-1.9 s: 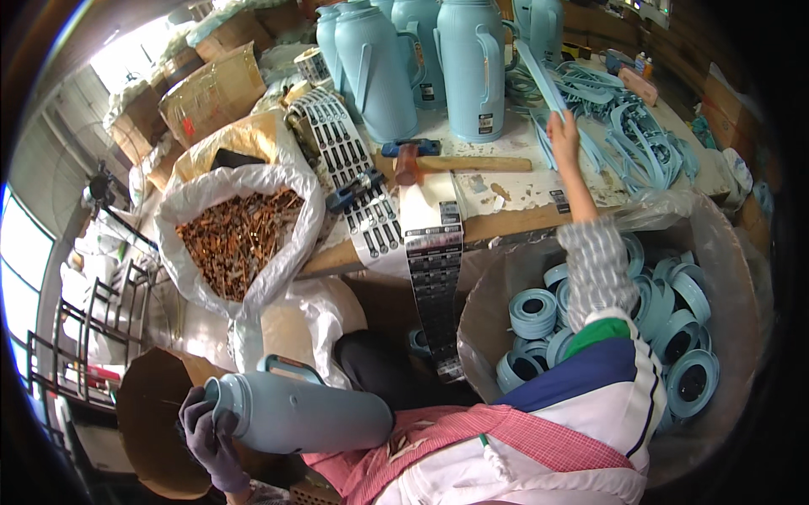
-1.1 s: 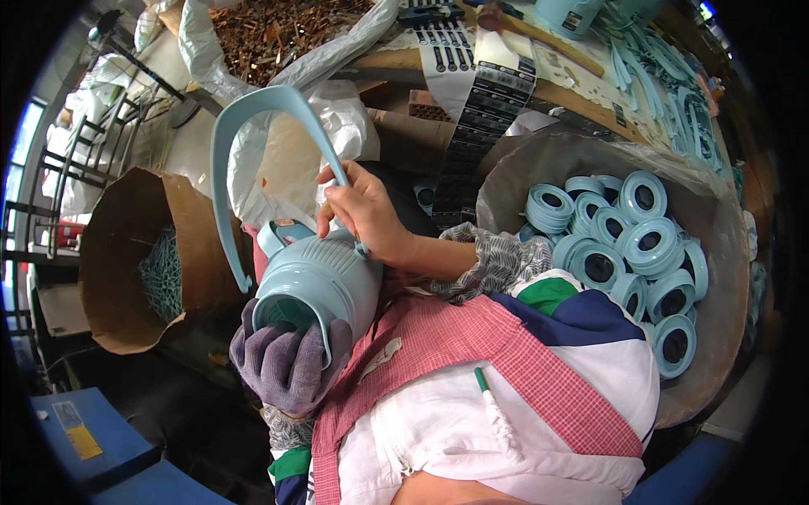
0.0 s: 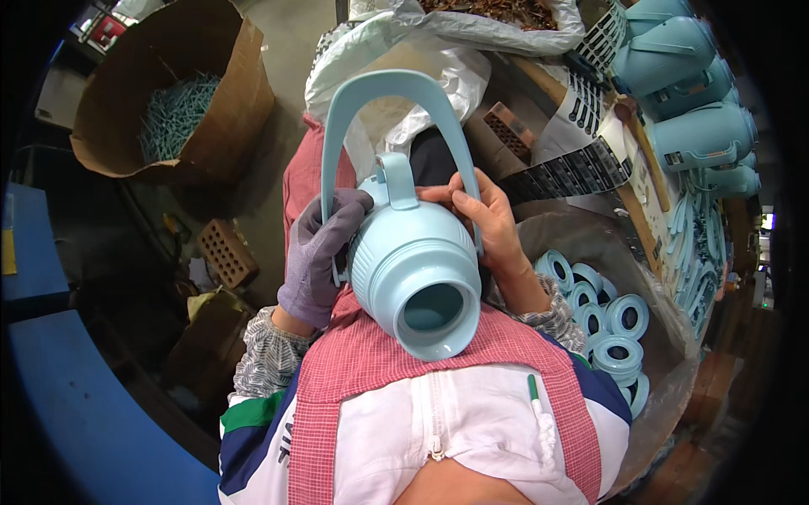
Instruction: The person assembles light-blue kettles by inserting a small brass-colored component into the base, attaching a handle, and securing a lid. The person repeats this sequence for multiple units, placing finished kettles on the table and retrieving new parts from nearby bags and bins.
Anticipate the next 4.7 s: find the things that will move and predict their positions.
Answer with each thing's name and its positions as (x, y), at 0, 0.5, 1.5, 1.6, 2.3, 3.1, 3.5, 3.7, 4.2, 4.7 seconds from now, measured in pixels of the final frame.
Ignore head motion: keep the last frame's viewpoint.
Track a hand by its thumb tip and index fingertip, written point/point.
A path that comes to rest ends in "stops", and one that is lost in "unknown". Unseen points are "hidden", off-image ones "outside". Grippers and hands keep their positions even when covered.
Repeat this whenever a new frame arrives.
light-blue kettle body: (415, 265) (417, 259) (722, 171) (701, 142) (695, 126) stops
light-blue kettle body: hidden hidden hidden hidden hidden (305, 392) (295, 385) (239, 348) (373, 169) (366, 166)
black rectangular label sticker: hidden hidden hidden hidden hidden hidden hidden hidden (425, 178) (437, 224)
left hand: (353, 204)/(368, 200) (353, 191)/(367, 187) (303, 193)/(309, 178) (328, 183)/(336, 168) (276, 216)/(272, 201) (296, 389)/(281, 387) (303, 370)/(290, 362) (251, 342)/(240, 335) (399, 317)/(414, 306) (338, 217)/(330, 181)
right hand: (457, 190)/(449, 187) (456, 183)/(438, 174) (745, 178)/(741, 184) (726, 148)/(728, 164) (633, 181)/(633, 177) (600, 133)/(601, 124) (537, 127)/(533, 120) (512, 140)/(513, 132) (436, 156)/(431, 148) (442, 214)/(444, 180)

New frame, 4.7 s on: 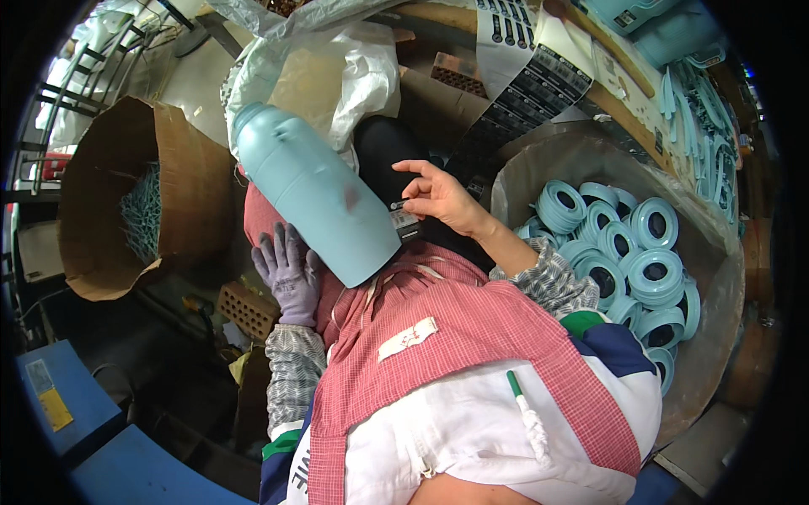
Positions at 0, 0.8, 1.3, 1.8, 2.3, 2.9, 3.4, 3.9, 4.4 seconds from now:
light-blue kettle body: (316, 192) (318, 185) (283, 218) (185, 322) (151, 303) (230, 164) (320, 125) (340, 144) (265, 211)
black rectangular label sticker: (404, 221) (375, 245) (374, 279) hidden hidden hidden hidden hidden hidden
white sealing ring: hidden hidden hidden hidden hidden (391, 50) (330, 82) hidden hidden
left hand: (313, 251)/(289, 223) (326, 252)/(322, 217) (215, 243)/(196, 218) (126, 348)/(122, 344) (74, 301)/(54, 302) (270, 151)/(216, 107) (367, 135)/(319, 41) (379, 163)/(361, 79) (128, 128)/(129, 142)
right hand: (404, 209)/(393, 172) (369, 237)/(356, 191) (311, 250)/(301, 208) (278, 178)/(269, 168) (336, 82)/(324, 79) (400, 37)/(363, 36) (357, 98)/(336, 88) (369, 143)/(349, 140) (486, 19)/(487, 8)

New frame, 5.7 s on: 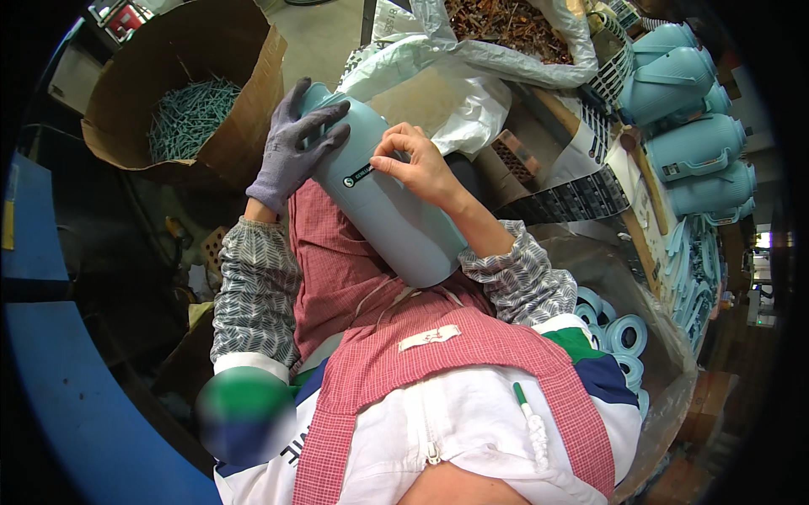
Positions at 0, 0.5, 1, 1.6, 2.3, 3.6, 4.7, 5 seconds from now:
light-blue kettle body: (386, 192) (386, 197) (354, 258) (422, 245) (408, 259) (438, 238) (387, 242) (408, 240)
black rectangular label sticker: hidden hidden hidden hidden hidden (503, 272) (494, 287) hidden
small copper-colored trim piece: hidden hidden hidden (435, 88) (386, 194) hidden hidden hidden
small copper-colored trim piece: hidden hidden hidden hidden hidden (463, 38) (385, 279) (387, 253)
left hand: (345, 137)/(340, 106) (343, 177)/(338, 109) (319, 218)/(299, 190) (378, 201)/(371, 177) (376, 209)/(375, 191) (364, 213)/(371, 181) (374, 300)/(366, 255) (375, 284)/(376, 248)
right hand: (372, 167)/(375, 163) (368, 158)/(381, 138) (477, 30)/(471, 23) (425, 95)/(418, 73) (403, 193)/(408, 189) (459, 26)/(458, 22) (398, 293)/(393, 281) (406, 287)/(397, 255)

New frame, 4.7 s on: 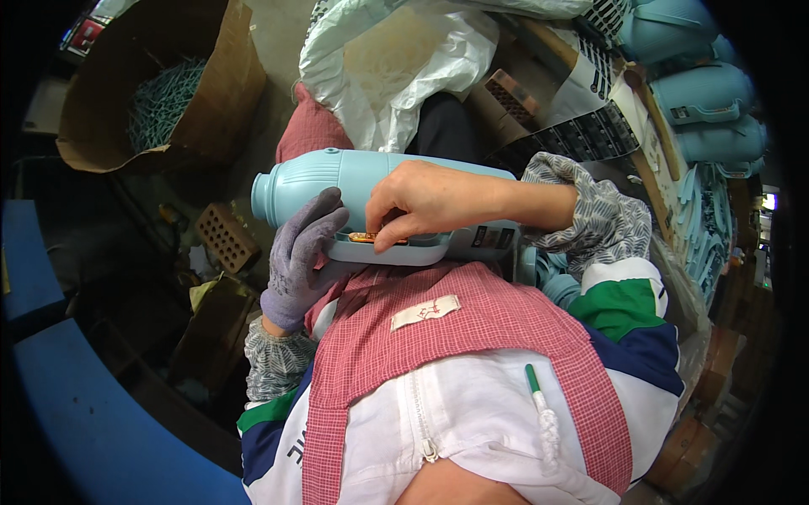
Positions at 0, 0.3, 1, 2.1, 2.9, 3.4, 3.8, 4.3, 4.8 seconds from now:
light-blue kettle body: (367, 196) (411, 187) (583, 136) (528, 116) (422, 109) (625, 237) (585, 175) (620, 133) (603, 176)
black rectangular label sticker: (493, 237) hidden hidden hidden hidden (468, 193) hidden hidden hidden
small copper-colored trim piece: hidden hidden (591, 80) hidden hidden hidden (510, 101) (488, 95) (460, 89)
small copper-colored trim piece: (369, 237) (368, 208) hidden hidden hidden hidden hidden hidden hidden
wooden-handled mallet: (659, 129) (659, 129) (650, 125) (678, 177) stops
round light-blue base cap: hidden hidden hidden (566, 243) (594, 96) (467, 192) hidden hidden hidden
light-blue U-shaped handle: hidden hidden hidden hidden hidden (740, 247) (710, 200) (755, 227) (586, 19)
left hand: (360, 261)/(343, 213) (359, 244)/(354, 204) (501, 20)/(502, 25) (434, 8)/(430, 16) (272, 127)/(292, 124) (358, 105)/(379, 65) (374, 84)/(377, 59) (394, 83)/(405, 55) (421, 256)/(448, 263)
right hand: (384, 252)/(378, 238) (394, 244)/(379, 208) (641, 107)/(654, 103) (565, 245)/(574, 229) (563, 138)/(589, 100) (449, 138)/(437, 148) (695, 198)/(700, 199) (729, 228)/(728, 234) (498, 113)/(482, 93)

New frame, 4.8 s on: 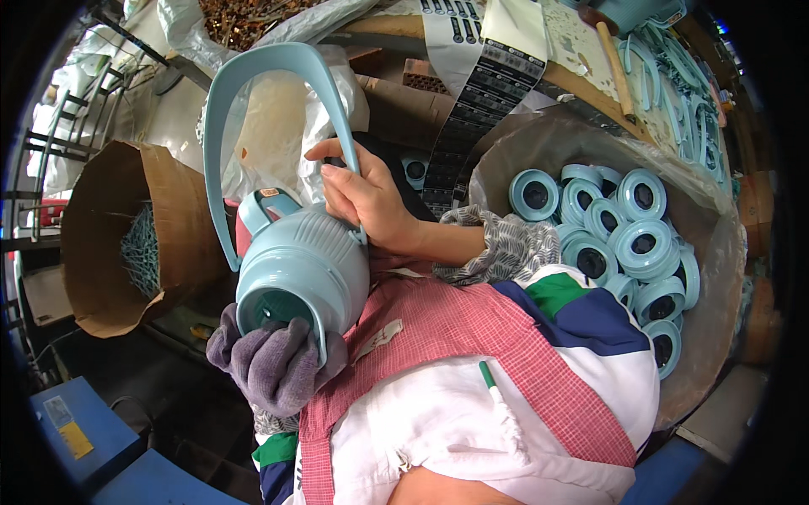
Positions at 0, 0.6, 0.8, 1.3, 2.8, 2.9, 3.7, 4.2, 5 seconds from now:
light-blue kettle body: (303, 275) (305, 322) (315, 317) (319, 340) outside stops
small copper-colored trim piece: (269, 193) (265, 225) (274, 223) hidden hidden hidden hidden hidden hidden
light-blue U-shaped handle: (272, 58) (170, 232) (177, 244) (193, 185) hidden hidden hidden hidden hidden
light-blue kettle body: hidden hidden hidden hidden hidden hidden (309, 405) (319, 228) (308, 235)
black rectangular label sticker: hidden hidden hidden hidden hidden hidden (543, 51) (452, 118) (405, 233)
left hand: (323, 336)/(319, 349) (250, 272)/(246, 236) (266, 285)/(255, 237) (238, 284)/(230, 265) (286, 413)/(280, 410) (300, 430)/(294, 429) (313, 398)/(309, 400) (363, 321)/(366, 312) (199, 157)/(206, 152)
right hand: (329, 171)/(310, 161) (341, 197)/(319, 184) (353, 197)/(330, 184) (304, 208)/(285, 216) (543, 68)/(556, 58) (544, 73)/(557, 66) (549, 51)/(552, 45) (462, 117)/(462, 106) (403, 226)/(378, 183)

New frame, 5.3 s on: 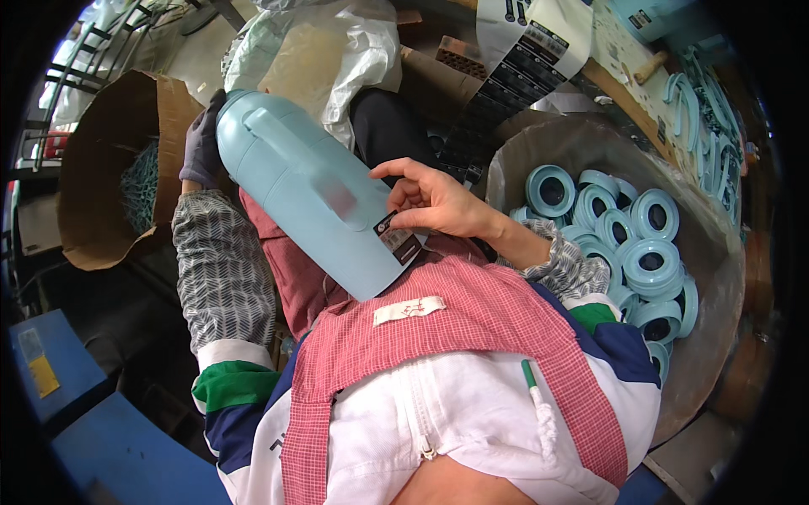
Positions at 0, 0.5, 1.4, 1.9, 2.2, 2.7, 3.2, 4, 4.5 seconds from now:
light-blue kettle body: (310, 189) (306, 191) (44, 211) (286, 91) (325, 64) (325, 95) (348, 111) (254, 80) (310, 175)
black rectangular label sticker: (397, 237) (380, 259) hidden hidden hidden hidden hidden hidden hidden
right hand: (394, 226)/(372, 178) (372, 246)/(350, 197) (321, 71)/(319, 67) outside (355, 7)/(336, 4) (365, 82)/(354, 82) (376, 106)/(367, 104) outside (508, 10)/(513, 8)

